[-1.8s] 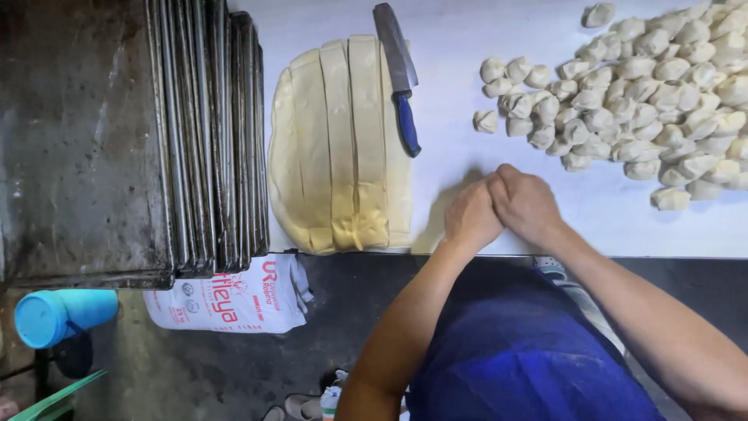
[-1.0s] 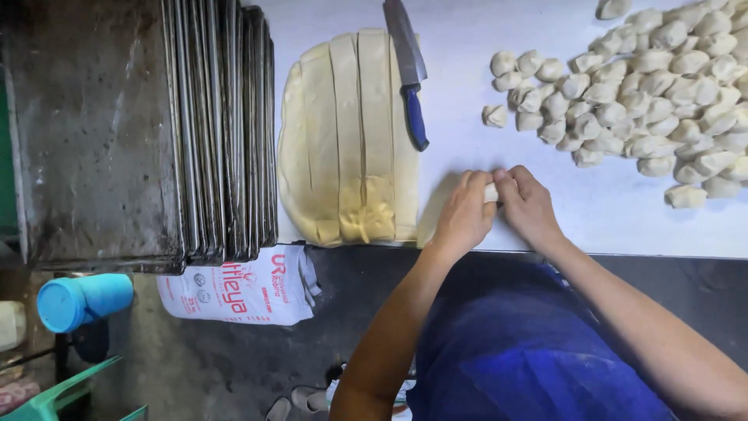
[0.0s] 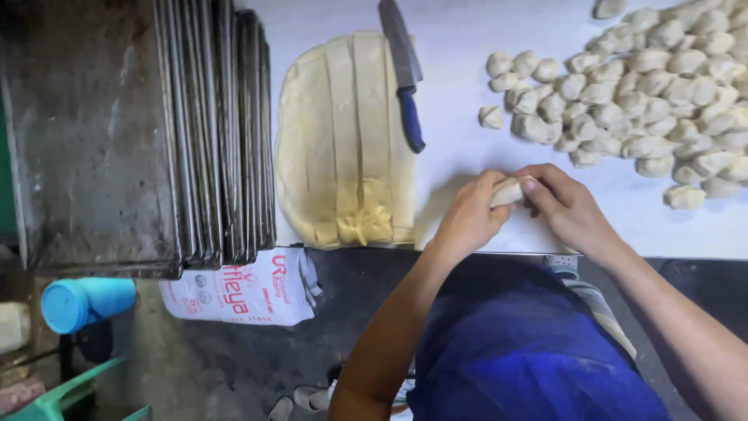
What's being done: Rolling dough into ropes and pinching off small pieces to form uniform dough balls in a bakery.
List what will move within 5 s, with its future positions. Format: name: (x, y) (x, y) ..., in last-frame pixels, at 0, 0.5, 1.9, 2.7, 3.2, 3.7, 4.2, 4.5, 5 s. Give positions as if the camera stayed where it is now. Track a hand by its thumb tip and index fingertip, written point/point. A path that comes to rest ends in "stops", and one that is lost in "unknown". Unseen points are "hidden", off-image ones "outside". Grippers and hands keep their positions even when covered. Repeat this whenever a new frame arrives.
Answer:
short dough rope: (505, 193) (511, 199) (495, 202) (482, 121) (532, 116) hidden hidden hidden hidden
left hand: (508, 206)/(507, 176) (518, 210)/(517, 189) (496, 215)/(495, 179) (491, 130)/(481, 112) (517, 127)/(534, 110) (554, 84)/(561, 91) (335, 169)/(342, 176) (315, 54)/(316, 47) (357, 40)/(347, 47)
right hand: (523, 177)/(512, 177) (520, 173)/(522, 186) (506, 183)/(502, 192) (552, 178)/(540, 151) (518, 147)/(540, 115) (620, 93)/(615, 77) (380, 140)/(378, 136) (454, 197)/(452, 188) (454, 203)/(449, 188)

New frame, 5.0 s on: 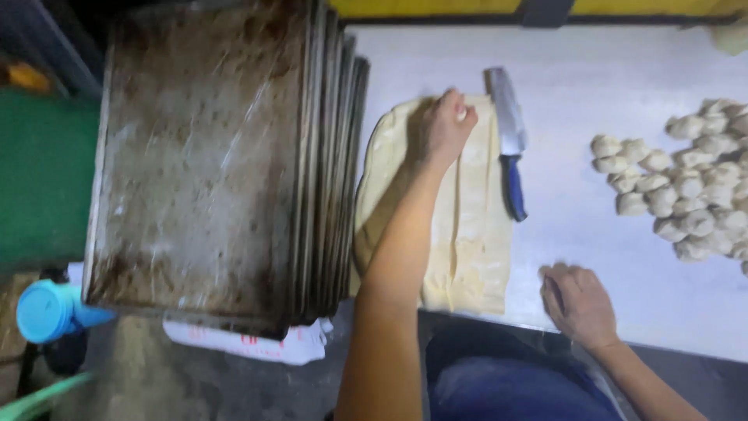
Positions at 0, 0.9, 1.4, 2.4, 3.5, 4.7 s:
long dough strip: (445, 201) outside (628, 321) (583, 262) (640, 288) (498, 282)
left hand: (470, 109)/(459, 113) outside (575, 337)/(547, 302) (630, 279)/(617, 245) (720, 342)/(736, 286) (600, 322)/(606, 290)
right hand: (547, 283)/(547, 268) outside outside/(725, 349) (598, 285)/(606, 261) outside (588, 349)/(600, 300)

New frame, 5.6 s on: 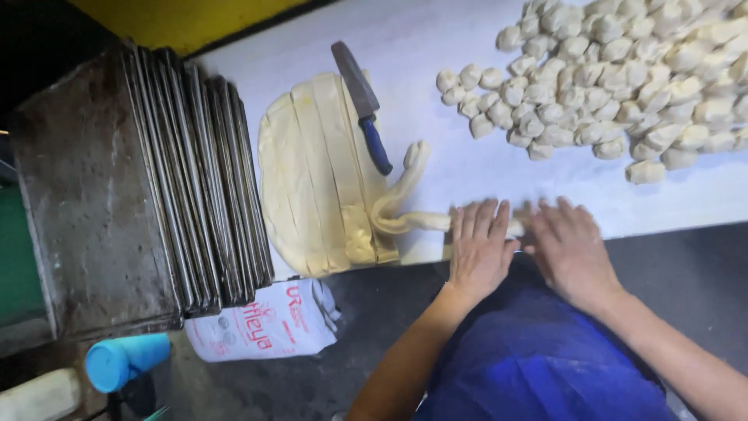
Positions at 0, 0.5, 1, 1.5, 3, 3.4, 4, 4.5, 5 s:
long dough strip: (430, 221) (430, 225) (414, 220) (404, 224) (395, 225) (388, 223) (386, 221) (393, 218) (386, 219)
left hand: (518, 242)/(506, 204) (517, 234)/(498, 198) (520, 220)/(515, 203) (536, 184)/(526, 191) (493, 205)/(477, 196) (506, 205)/(500, 202) (479, 207)/(471, 196) (484, 164)/(480, 172) (454, 211)/(449, 196)
right hand: (530, 249)/(532, 214) (526, 248)/(518, 208) (528, 187)/(521, 193) (530, 169)/(530, 179) (545, 140)/(548, 130) (496, 177)/(501, 181) (499, 160)/(502, 158) (490, 216)/(501, 234) (450, 189)/(455, 198)

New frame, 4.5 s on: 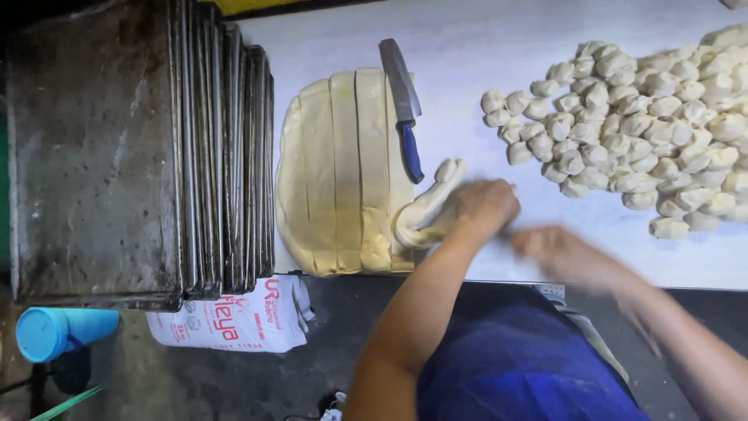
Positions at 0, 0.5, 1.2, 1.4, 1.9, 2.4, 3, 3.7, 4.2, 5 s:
long dough strip: (407, 227) (404, 227) (403, 225) (414, 224) (478, 264) (486, 254) (475, 254) (467, 244) (460, 241) (463, 237)
left hand: (512, 190)/(503, 196) (477, 231)/(474, 215) (517, 258)/(501, 198) (453, 206)/(435, 178) (441, 214)/(419, 176) (566, 250)/(562, 234) (582, 238)/(566, 240) (542, 238)/(545, 218) (556, 198)/(537, 204) (556, 201)/(544, 205)
right hand: (518, 243)/(525, 262) (478, 209)/(477, 218) (559, 193)/(581, 148) (465, 255)/(469, 214) (524, 251)/(537, 238) (602, 249)/(591, 238) (583, 218)/(580, 229) (548, 210)/(544, 220) (519, 300)/(513, 307) (555, 263)/(542, 271)

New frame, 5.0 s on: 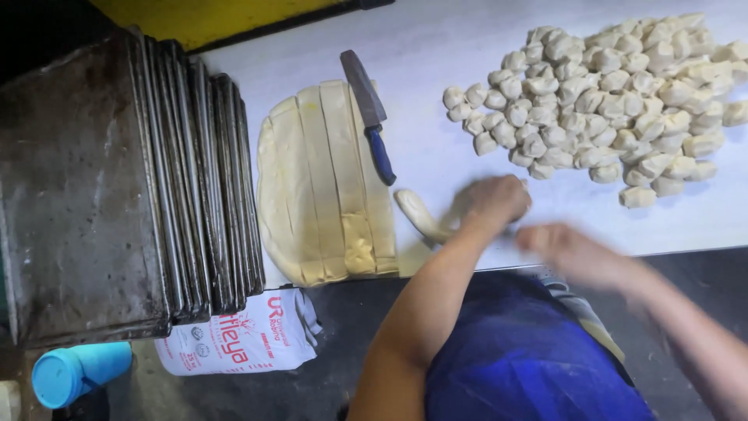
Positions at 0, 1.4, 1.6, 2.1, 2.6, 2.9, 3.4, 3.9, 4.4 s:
long dough strip: (442, 233) (437, 231) (437, 234) (440, 220) (427, 231) (427, 221) (415, 225) (440, 210) (433, 214)
left hand: (523, 186)/(515, 192) (489, 235)/(486, 215) (507, 230)/(501, 224) (475, 224)/(464, 209) (486, 220)/(481, 214) (500, 236)/(481, 176) (455, 209)/(453, 223) (510, 214)/(487, 172) (460, 211)/(461, 206)
right hand: (526, 245)/(515, 255) (490, 211)/(491, 211) (501, 200)/(502, 206) (547, 163)/(549, 141) (490, 205)/(498, 219) (491, 218)/(492, 169) (452, 208)/(456, 215) (486, 268)/(502, 276) (462, 196)/(472, 210)

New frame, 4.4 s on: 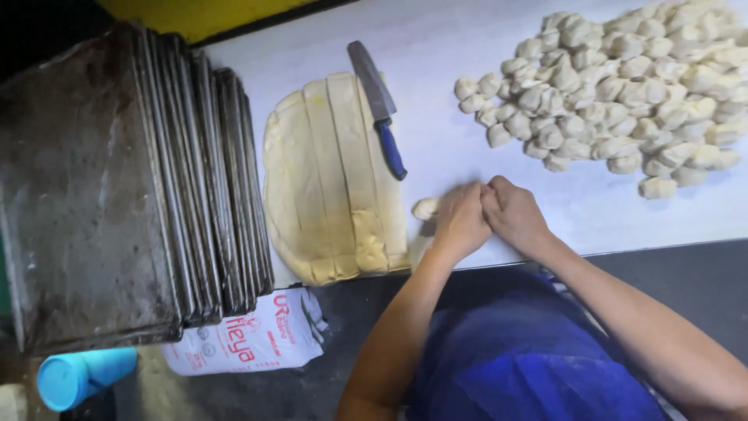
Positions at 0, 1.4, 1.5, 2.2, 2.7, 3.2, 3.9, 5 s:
long dough strip: (453, 208) (479, 184) (484, 193) (482, 221) (452, 205) (483, 197) (485, 193) (494, 211)
small dough ball: hidden (528, 337) (568, 297) hidden hidden hidden hidden hidden
left hand: (483, 205)/(484, 200) (511, 162)/(503, 177) (540, 184)/(504, 167) (511, 219)/(502, 221) (489, 221)/(477, 173) (487, 206)/(479, 191) (503, 186)/(497, 191) (512, 212)/(503, 204)
right hand: (485, 190)/(494, 204) (503, 352)/(499, 354) (558, 298)/(535, 297) (500, 195)/(510, 206) (551, 195)/(538, 179) (540, 164)/(528, 163) (530, 216)/(516, 234) (502, 183)/(507, 194)

